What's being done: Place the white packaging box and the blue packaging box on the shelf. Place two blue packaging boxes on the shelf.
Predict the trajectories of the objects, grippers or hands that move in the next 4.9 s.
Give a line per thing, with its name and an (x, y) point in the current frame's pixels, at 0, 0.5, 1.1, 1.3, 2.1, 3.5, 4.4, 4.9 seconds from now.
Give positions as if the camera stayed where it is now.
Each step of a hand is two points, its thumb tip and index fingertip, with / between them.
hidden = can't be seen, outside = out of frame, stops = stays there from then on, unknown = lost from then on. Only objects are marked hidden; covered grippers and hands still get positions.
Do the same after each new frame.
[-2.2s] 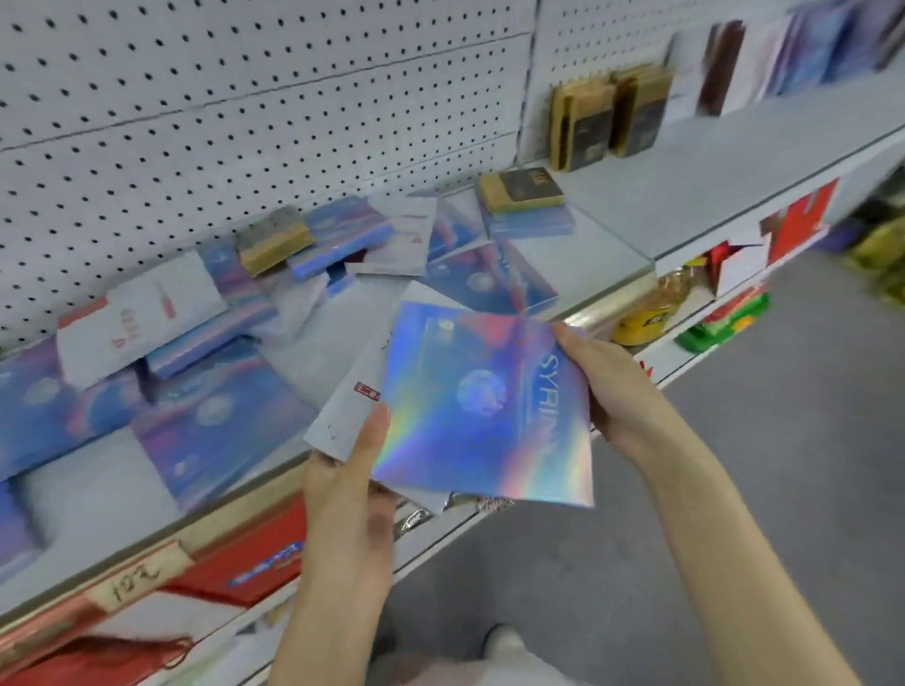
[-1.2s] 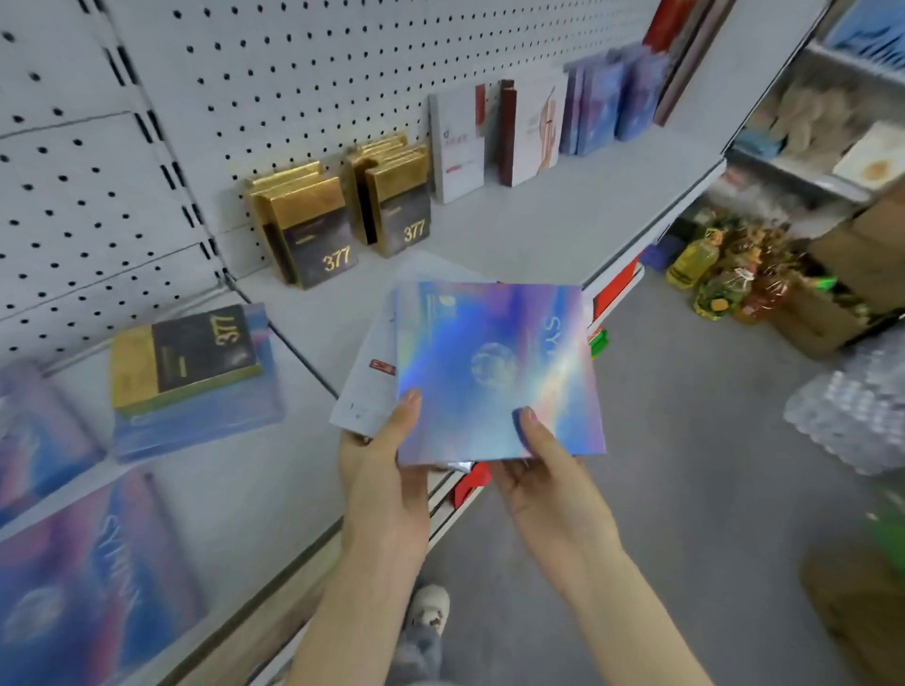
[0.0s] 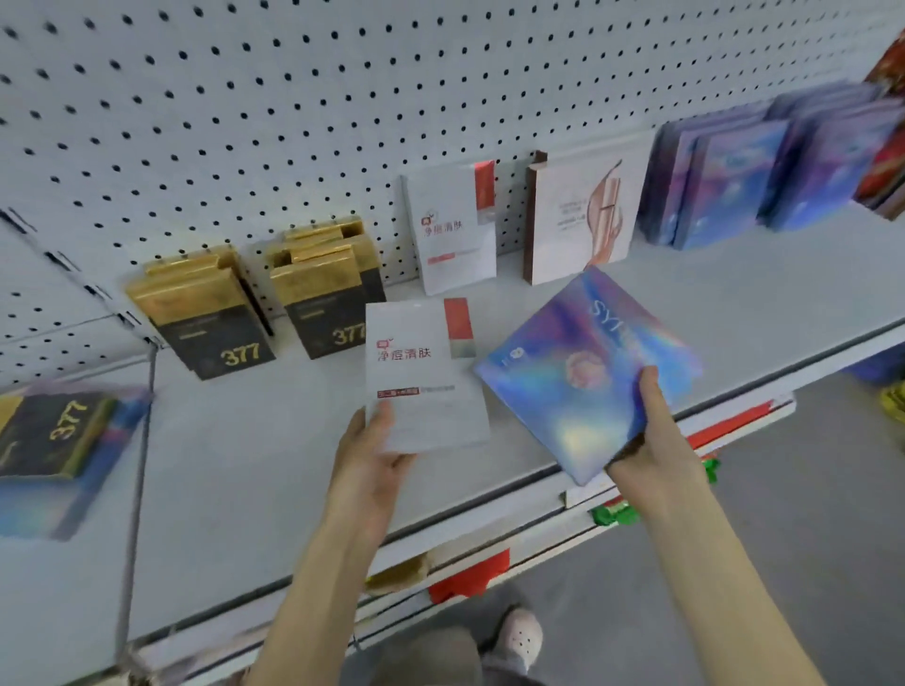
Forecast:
white box with red corner: (424, 375) (452, 287) (444, 244) stops
blue holographic SYRINX box: (587, 372) (588, 325) (589, 302) (587, 303) (753, 306) (774, 177) outside hidden
left hand: (394, 403)/(404, 389) (439, 340)/(427, 330) (433, 291)/(410, 277) (432, 283)/(411, 271) (671, 328)/(656, 334) (689, 239)/(668, 232) (877, 436)/(870, 418) outside
right hand: (640, 360)/(606, 355) (610, 300)/(601, 306) (612, 280)/(600, 295) (610, 285)/(598, 298) (756, 301)/(723, 314) (747, 219)/(767, 221) outside/(884, 353) outside

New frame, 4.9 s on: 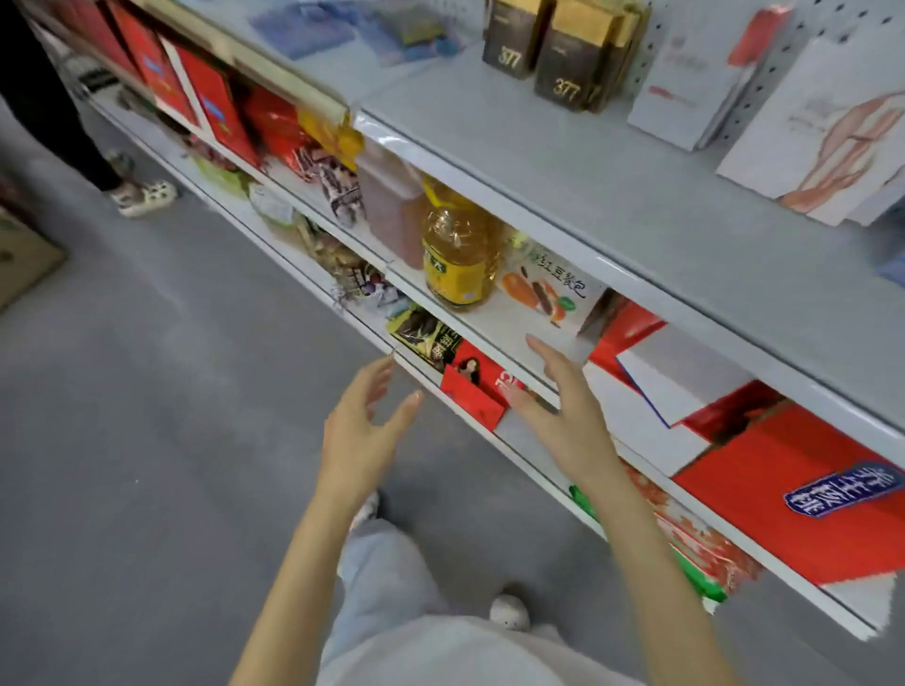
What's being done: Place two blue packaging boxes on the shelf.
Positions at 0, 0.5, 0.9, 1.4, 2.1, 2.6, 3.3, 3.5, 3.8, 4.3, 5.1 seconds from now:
left hand: (418, 390)/(399, 353) (92, 225)/(84, 200) (127, 178)/(120, 153) (107, 16)/outside outside outside outside outside outside outside outside
right hand: (503, 383)/(522, 330) (175, 214)/(214, 188) (151, 129)/(175, 112) (136, 6)/outside outside outside outside outside outside outside outside

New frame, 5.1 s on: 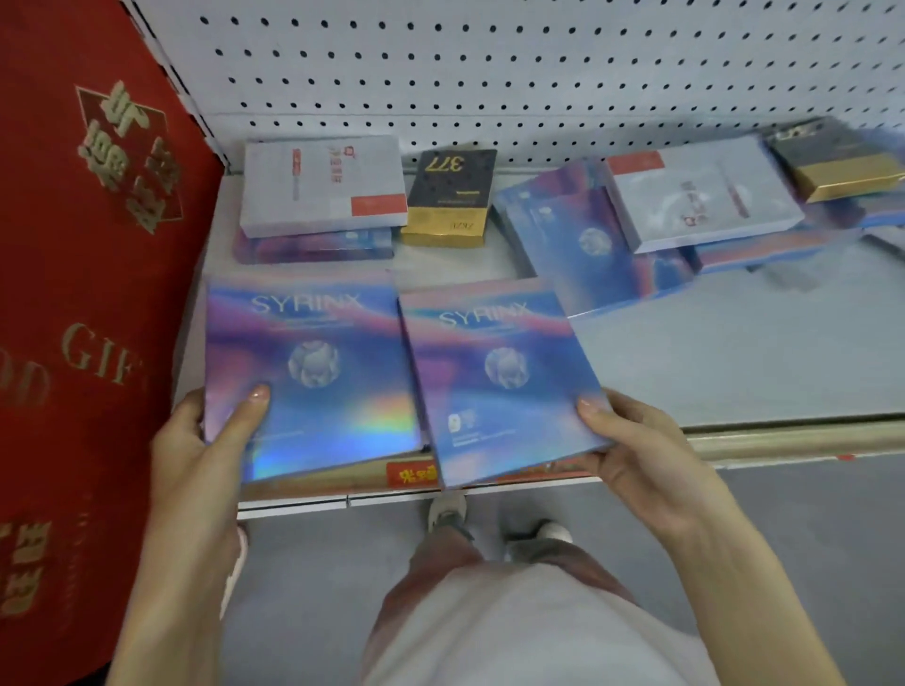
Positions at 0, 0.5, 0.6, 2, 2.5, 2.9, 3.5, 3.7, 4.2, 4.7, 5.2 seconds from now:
blue holographic SYRINX box: (314, 368) (660, 343) (788, 384) outside outside outside outside outside outside outside outside
blue holographic SYRINX box: (505, 376) (859, 441) outside outside outside outside outside outside outside outside outside
left hand: (259, 389)/(258, 378) (655, 360)/(643, 327) (801, 412)/(776, 371) outside outside outside outside outside outside outside outside
right hand: (576, 409)/(551, 392) outside/(887, 478) outside outside outside outside outside outside outside outside outside

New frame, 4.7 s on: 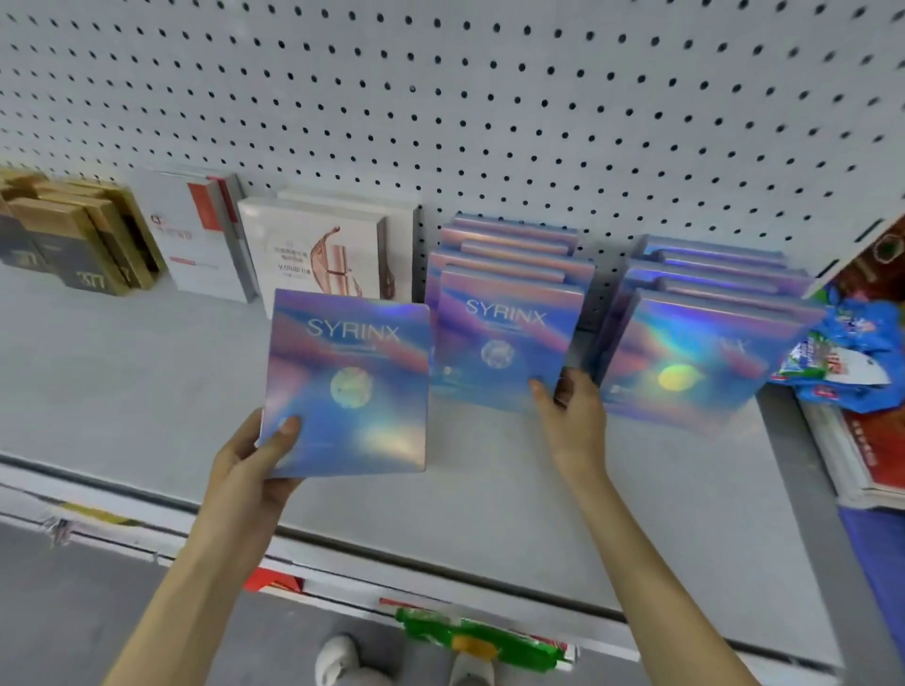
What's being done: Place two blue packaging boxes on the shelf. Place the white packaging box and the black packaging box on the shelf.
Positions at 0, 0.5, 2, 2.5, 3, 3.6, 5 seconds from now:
blue holographic SYRINX box: (349, 385) (638, 429) hidden hidden hidden hidden hidden
blue holographic SYRINX box: (502, 344) (469, 346) stops
left hand: (296, 425)/(311, 400) (570, 452)/(572, 426) outside outside outside outside outside
right hand: (533, 381)/(550, 382) (697, 469)/(708, 431) outside outside outside outside outside

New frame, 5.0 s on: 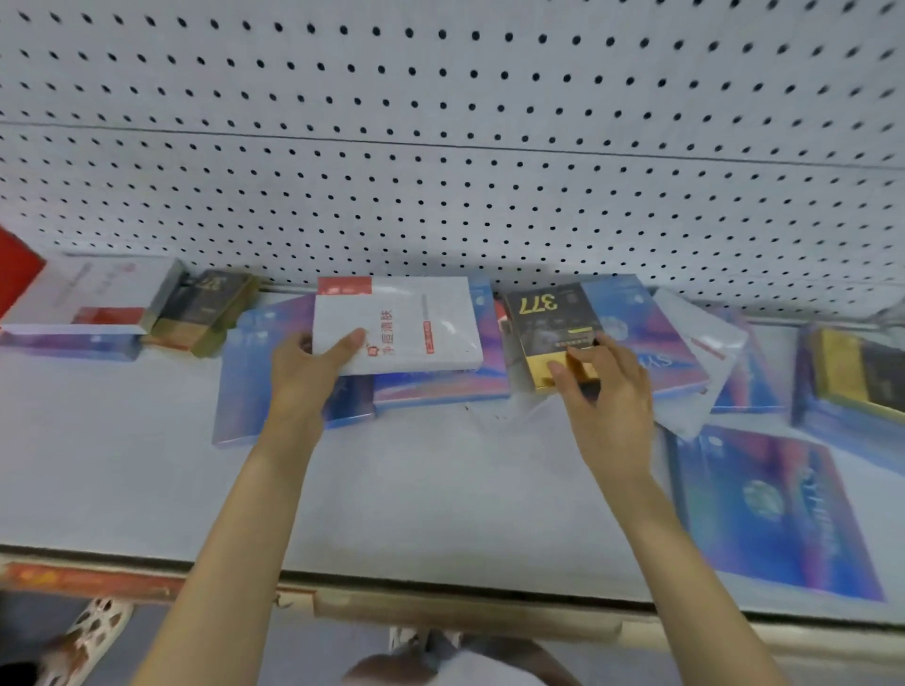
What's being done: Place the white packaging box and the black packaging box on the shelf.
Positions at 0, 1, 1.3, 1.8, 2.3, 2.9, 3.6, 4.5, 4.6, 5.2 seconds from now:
white box with red corner: (397, 324) (474, 542) (596, 622) outside outside (836, 406) (816, 418) outside outside outside
black and gold 377 box: (557, 334) (541, 651) outside outside outside outside outside outside stops
left hand: (360, 331)/(342, 329) (451, 434)/(464, 441) (637, 555)/(647, 561) outside outside outside outside outside outside outside
right hand: (554, 368)/(577, 357) (611, 551)/(600, 527) outside/(730, 635) outside outside outside outside outside outside outside

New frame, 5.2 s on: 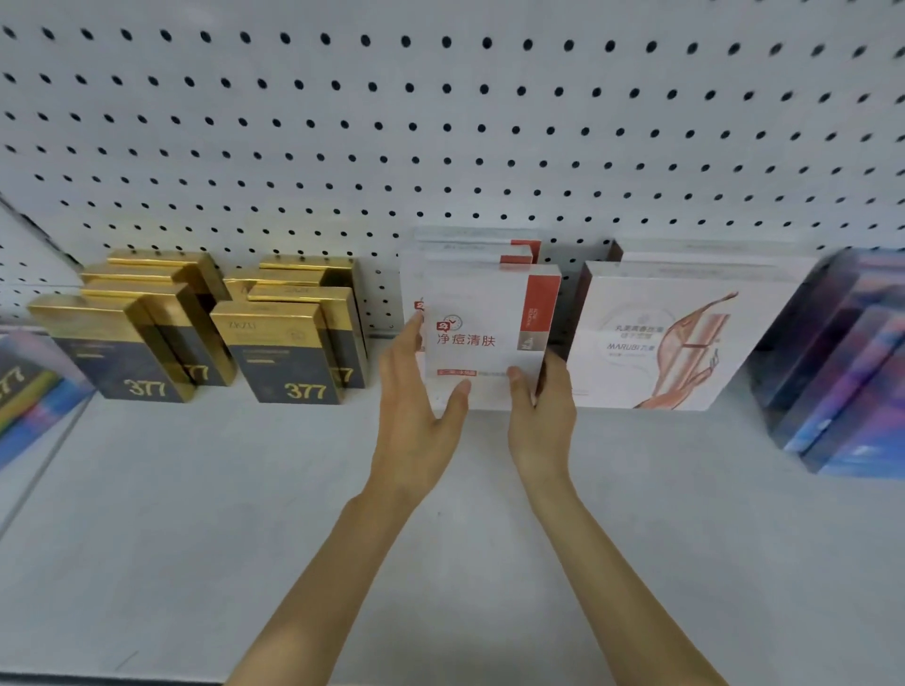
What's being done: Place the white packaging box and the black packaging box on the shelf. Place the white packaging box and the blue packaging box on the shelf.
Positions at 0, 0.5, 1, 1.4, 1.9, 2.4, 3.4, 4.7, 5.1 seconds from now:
white box with red corner: (488, 337) (485, 327) (538, 288) (538, 288) hidden hidden hidden hidden hidden
left hand: (465, 378)/(428, 313) (448, 390)/(437, 339) outside/(49, 681) outside outside outside outside outside outside
right hand: (517, 366)/(527, 345) (513, 376)/(532, 357) (237, 672)/(263, 593) outside outside outside outside outside outside

